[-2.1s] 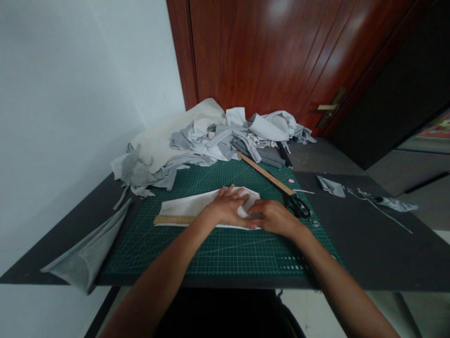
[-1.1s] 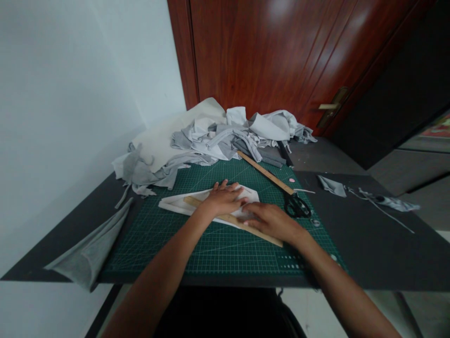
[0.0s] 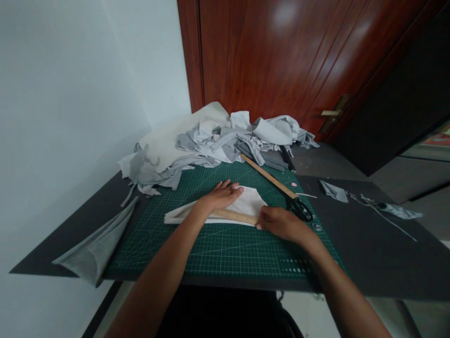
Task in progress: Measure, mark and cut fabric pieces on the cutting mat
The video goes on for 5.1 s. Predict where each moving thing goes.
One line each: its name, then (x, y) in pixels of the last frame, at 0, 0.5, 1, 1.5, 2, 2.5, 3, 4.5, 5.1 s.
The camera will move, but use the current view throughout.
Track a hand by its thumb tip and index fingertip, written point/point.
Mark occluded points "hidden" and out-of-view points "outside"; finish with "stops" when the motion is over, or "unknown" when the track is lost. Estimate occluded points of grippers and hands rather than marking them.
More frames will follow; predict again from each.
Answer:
wide wooden ruler: (226, 215) (264, 218) (265, 216) (273, 214) (271, 215) (273, 216) (263, 221) (254, 246) (261, 248)
left hand: (243, 191)/(243, 188) (240, 186)/(240, 186) (245, 189)/(243, 186) (250, 200)/(242, 184) (255, 204)/(249, 191) (262, 221)/(251, 190) (261, 221)/(256, 194) (254, 228)/(254, 199) (260, 229)/(259, 200)
right hand: (259, 225)/(262, 223) (272, 219)/(280, 223) (256, 214)/(257, 211) (260, 205)/(269, 211) (263, 202)/(264, 205) (270, 211)/(278, 216) (263, 207)/(264, 212) (263, 239)/(256, 203) (266, 203)/(258, 198)

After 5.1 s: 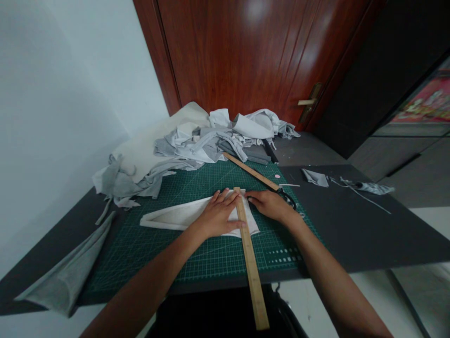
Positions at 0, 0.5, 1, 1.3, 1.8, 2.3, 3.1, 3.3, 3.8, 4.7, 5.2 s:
pink tailor's chalk: hidden hidden hidden hidden (251, 197) (249, 198) (254, 187) (250, 188) (245, 188) stops
right hand: (250, 200)/(243, 196) (251, 193)/(242, 187) (250, 192)/(242, 187) (249, 192)/(242, 187) (251, 196)/(252, 198) (249, 198)/(249, 200) (251, 187)/(251, 182) (250, 187)/(251, 183) (248, 181)/(251, 181) (245, 187)/(246, 185) (242, 188)/(245, 184)

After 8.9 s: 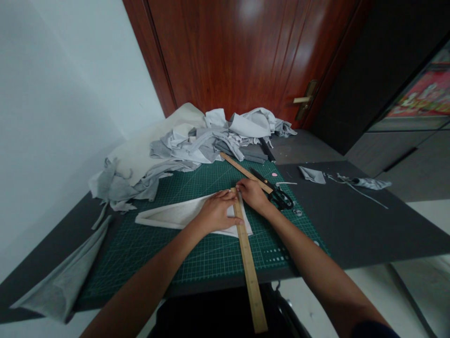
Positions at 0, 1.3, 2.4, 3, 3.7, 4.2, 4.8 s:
right hand: (240, 186)/(236, 189) (243, 203)/(243, 207) (244, 206)/(242, 208) (246, 214)/(245, 215) (245, 211)/(244, 211) (249, 218)/(247, 218) (244, 226)/(245, 223)

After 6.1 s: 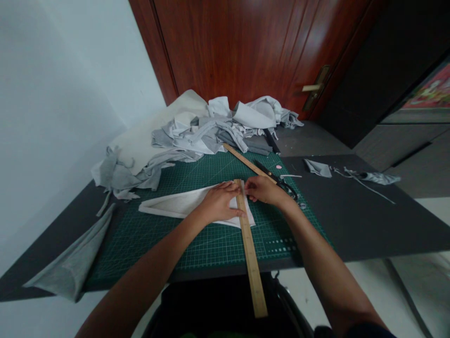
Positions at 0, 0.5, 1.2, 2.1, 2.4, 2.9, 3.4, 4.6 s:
pink tailor's chalk: (245, 192) (245, 191) hidden hidden hidden hidden (251, 182) (251, 182)
left hand: (244, 216)/(244, 195) (244, 216)/(244, 194) (244, 215)/(243, 199) (244, 215)/(243, 193) (242, 214)/(242, 196) (237, 199)/(238, 199) (235, 196)/(237, 192) (238, 200)/(231, 184)
right hand: (246, 193)/(246, 193) (246, 189)/(246, 191) (247, 206)/(247, 208) (245, 184)/(255, 185) (249, 169)/(253, 172) (254, 178)/(250, 175) (258, 175)/(252, 174) (275, 180)/(278, 171)

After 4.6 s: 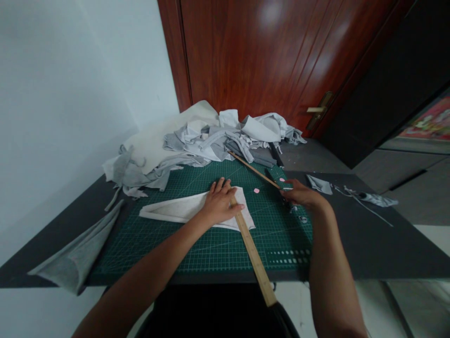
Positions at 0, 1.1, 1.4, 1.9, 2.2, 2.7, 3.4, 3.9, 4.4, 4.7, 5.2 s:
wide wooden ruler: (247, 236) (234, 237) (223, 262) stops
tapered white fabric piece: (204, 208) (198, 205) (186, 220) stops
black tailor's scissors: (280, 187) (275, 174) (268, 174) (244, 177) (229, 200) (257, 307) (238, 315) (234, 313) (234, 314) (232, 317) (233, 306)
left hand: (242, 208)/(236, 191) (236, 206)/(238, 192) (239, 210)/(237, 188) (235, 225)/(234, 191) (235, 233)/(233, 192) (237, 253)/(233, 199) unknown
right hand: (279, 191)/(281, 183) (283, 166)/(282, 171) (278, 166)/(271, 169) (256, 189)/(253, 176) (256, 202)/(246, 202) outside/(268, 296) (244, 334)/(243, 302) (242, 337)/(245, 303) outside/(245, 304) outside/(244, 303) (243, 321)/(247, 296)

